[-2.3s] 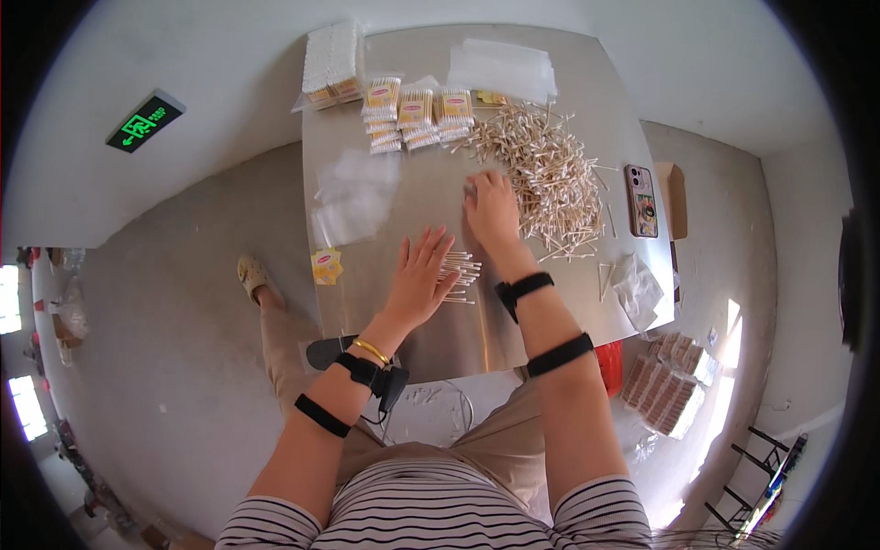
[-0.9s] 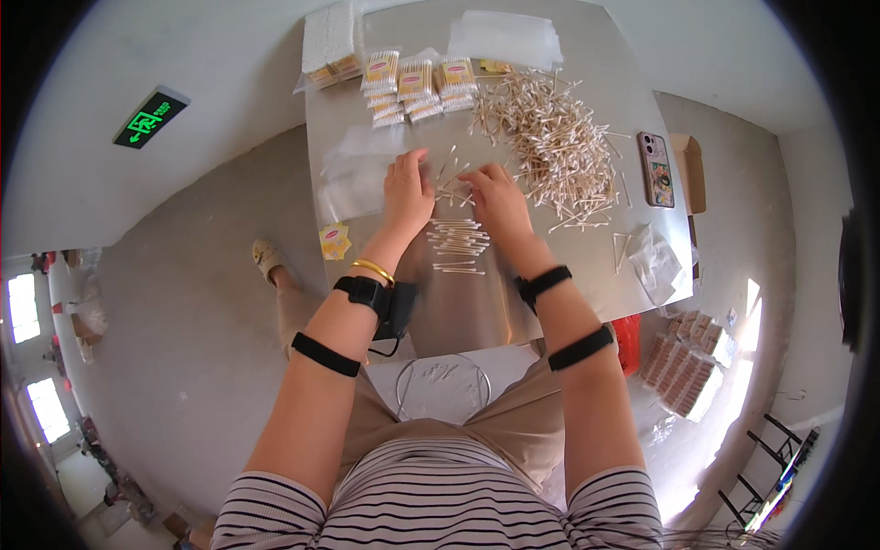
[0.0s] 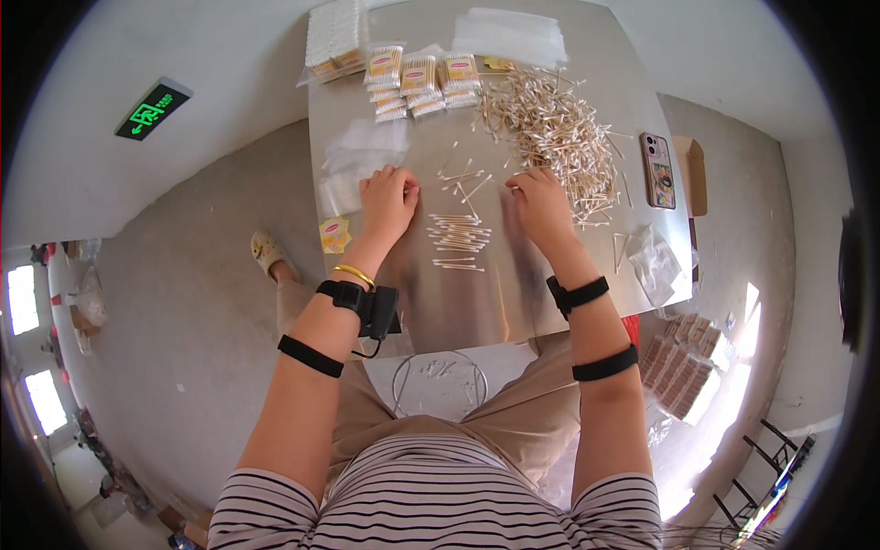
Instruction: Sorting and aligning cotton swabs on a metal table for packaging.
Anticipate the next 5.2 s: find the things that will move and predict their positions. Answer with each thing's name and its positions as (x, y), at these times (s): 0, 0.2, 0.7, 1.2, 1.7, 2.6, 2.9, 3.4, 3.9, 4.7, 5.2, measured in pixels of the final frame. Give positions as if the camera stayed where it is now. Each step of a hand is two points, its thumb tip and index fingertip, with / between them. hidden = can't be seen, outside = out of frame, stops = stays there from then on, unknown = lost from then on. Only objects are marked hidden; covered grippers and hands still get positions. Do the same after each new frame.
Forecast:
single wooden cotton swab: (510, 190) (545, 223) (644, 375) hidden hidden hidden hidden hidden hidden hidden hidden
single wooden cotton swab: hidden hidden hidden hidden (474, 199) (482, 267) (473, 302) (637, 343) hidden hidden hidden
left hand: (415, 190)/(413, 187) (425, 176)/(423, 174) (465, 176)/(463, 167) (449, 196)/(451, 195) (470, 190)/(460, 165) (490, 267)/(487, 262) (483, 289)/(463, 281) (456, 175)/(444, 156) (444, 174)/(441, 172) (460, 202)/(472, 197) (478, 234)/(463, 182)
right hand: (518, 193)/(512, 189) (560, 234)/(553, 228) (644, 374)/(650, 365) (624, 361)/(629, 351) (624, 365)/(627, 356) (502, 273)/(502, 264) (504, 284)/(499, 283) (662, 354)/(659, 353) (641, 353)/(641, 346) (636, 354)/(636, 346) (520, 263)/(520, 247)

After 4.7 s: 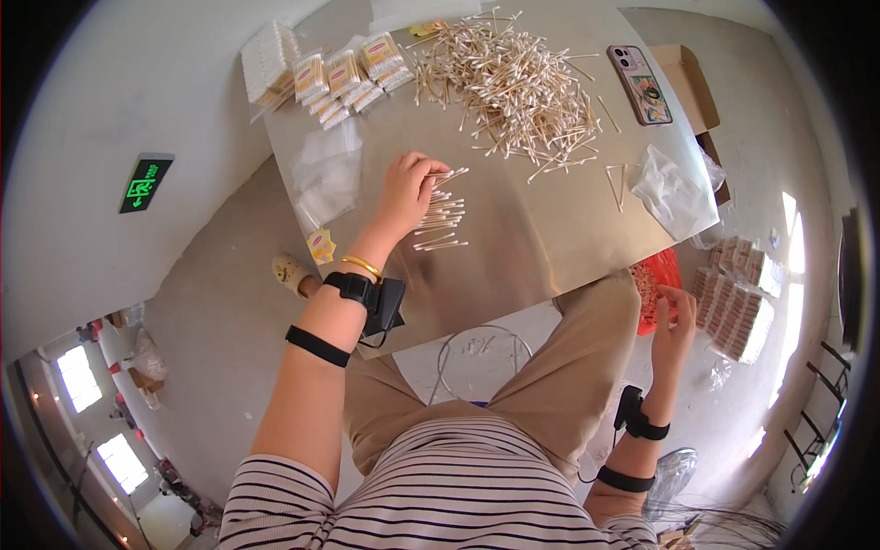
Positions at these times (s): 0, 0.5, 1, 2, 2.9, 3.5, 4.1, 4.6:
row of aligned cotton swabs: (439, 214) (439, 209) (441, 209) (419, 208) (443, 207) (447, 203) (451, 218) (453, 230)
left hand: (431, 179)/(442, 170) (458, 206)/(428, 158) (457, 217)/(432, 168) (407, 197)/(380, 160) (450, 214)/(436, 177) (473, 219)/(439, 172) unknown
right hand: (665, 299)/(664, 289) (503, 226)/(498, 209) (476, 194)/(468, 175) (488, 182)/(468, 153) (505, 254)/(491, 235) (508, 252)/(501, 233) (546, 224)/(542, 203) (552, 203)/(550, 190)

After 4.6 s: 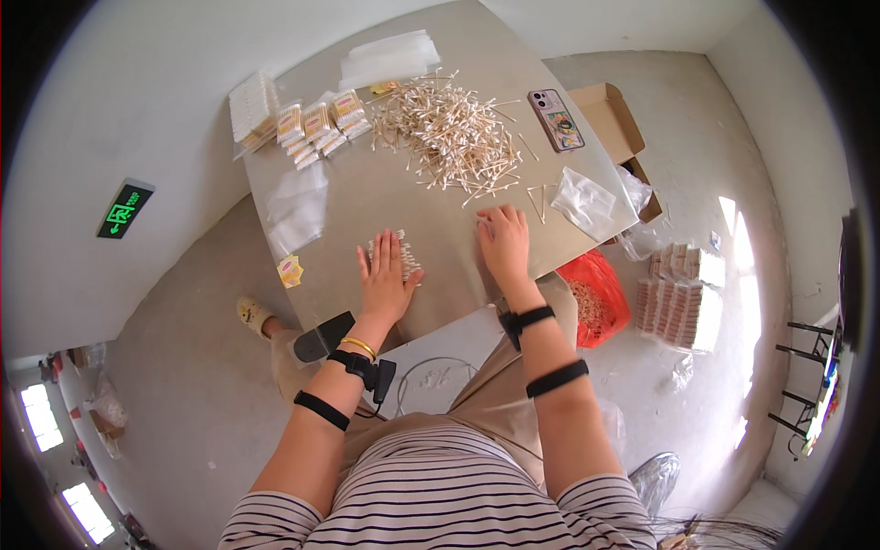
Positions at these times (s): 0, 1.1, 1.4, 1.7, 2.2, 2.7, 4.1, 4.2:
single wooden cotton swab: hidden (389, 309) (378, 361) (370, 390) (354, 417) (362, 426) (403, 326) (405, 330)
left hand: (421, 271)/(392, 236) (389, 321)/(391, 314) (380, 373)/(382, 365) (370, 399)/(376, 386) (352, 421)/(351, 416) (359, 431)/(359, 427) (394, 332)/(405, 326) (395, 335)/(406, 329)
right hand: (485, 225)/(484, 215) (396, 290)/(397, 279) (485, 319)/(480, 320) (590, 350)/(593, 345) outside outside (425, 331)/(420, 321) (419, 335)/(415, 326)

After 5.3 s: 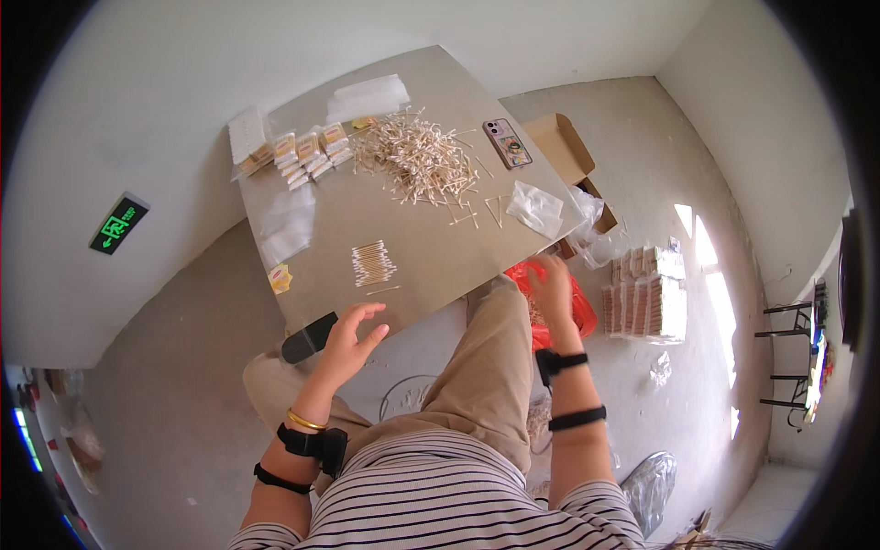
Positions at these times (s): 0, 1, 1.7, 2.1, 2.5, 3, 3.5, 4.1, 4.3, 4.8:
left hand: (387, 329)/(382, 309) (390, 303)/(387, 286) (379, 287)/(371, 270) (389, 265)/(376, 233) (390, 259)/(369, 228) (396, 272)/(372, 241) (386, 258)/(369, 228) (371, 238)/(364, 211) (376, 254)/(371, 225) (378, 266)/(373, 233)
right hand: (527, 271)/(530, 259) (454, 229)/(459, 220) (420, 240)/(425, 237) (410, 220)/(407, 214) (420, 211)/(414, 201) (387, 223)/(385, 220) (404, 224)/(400, 216) (384, 228)/(384, 225) (382, 205)/(382, 202) (369, 190)/(368, 180)

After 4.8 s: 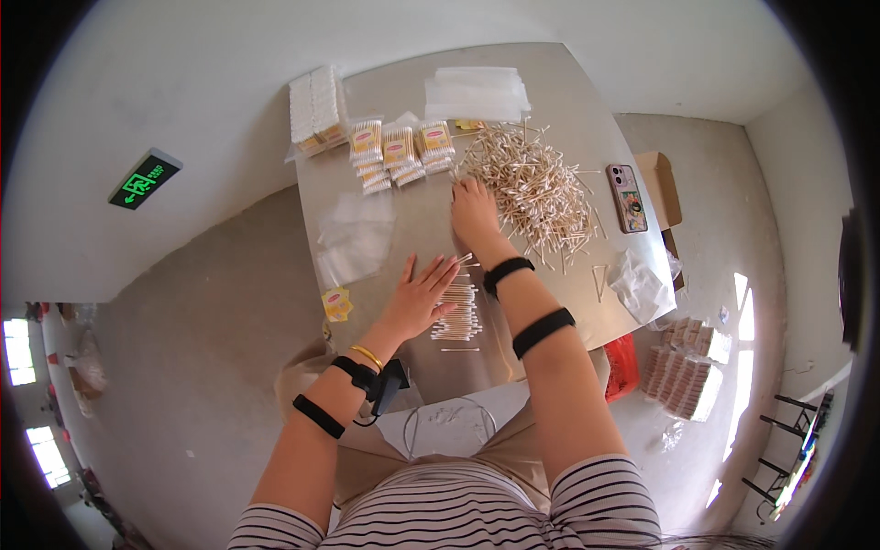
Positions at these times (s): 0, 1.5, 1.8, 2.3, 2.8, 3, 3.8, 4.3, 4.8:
left hand: (454, 306)/(456, 266) (460, 281)/(444, 235) (457, 273)/(437, 230) (458, 288)/(447, 242) (449, 277)/(448, 232) (447, 269)/(450, 226) (448, 255)/(444, 243) (438, 233)/(435, 230) (446, 241)/(448, 239)
right hand: (456, 206)/(456, 192) (486, 268)/(478, 252) (485, 261)/(478, 245) (472, 260)/(466, 254) (489, 267)/(488, 260) stops

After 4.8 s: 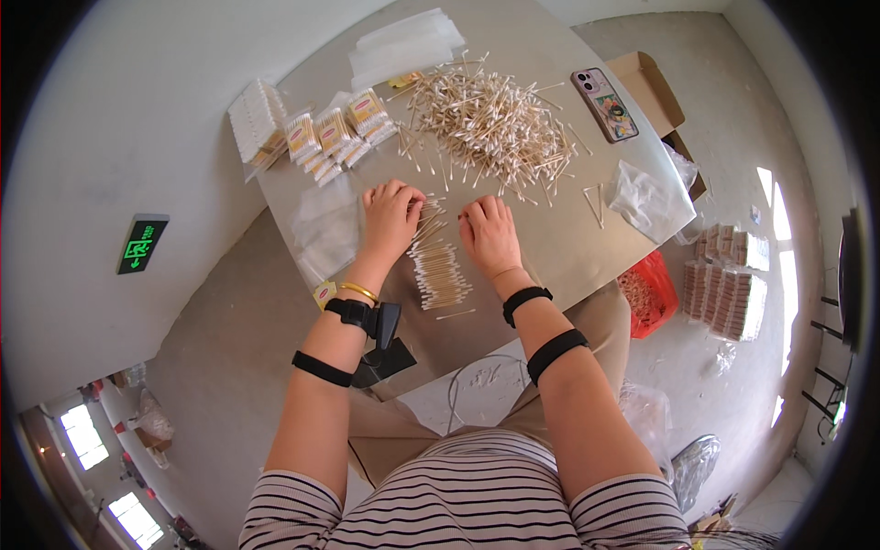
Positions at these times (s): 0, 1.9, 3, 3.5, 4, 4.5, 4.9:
left hand: (418, 205)/(419, 201) (416, 222)/(424, 219) (416, 239)/(410, 237) (435, 239)/(423, 206) (458, 264)/(431, 215) (444, 256)/(418, 214) (410, 253)/(378, 215)

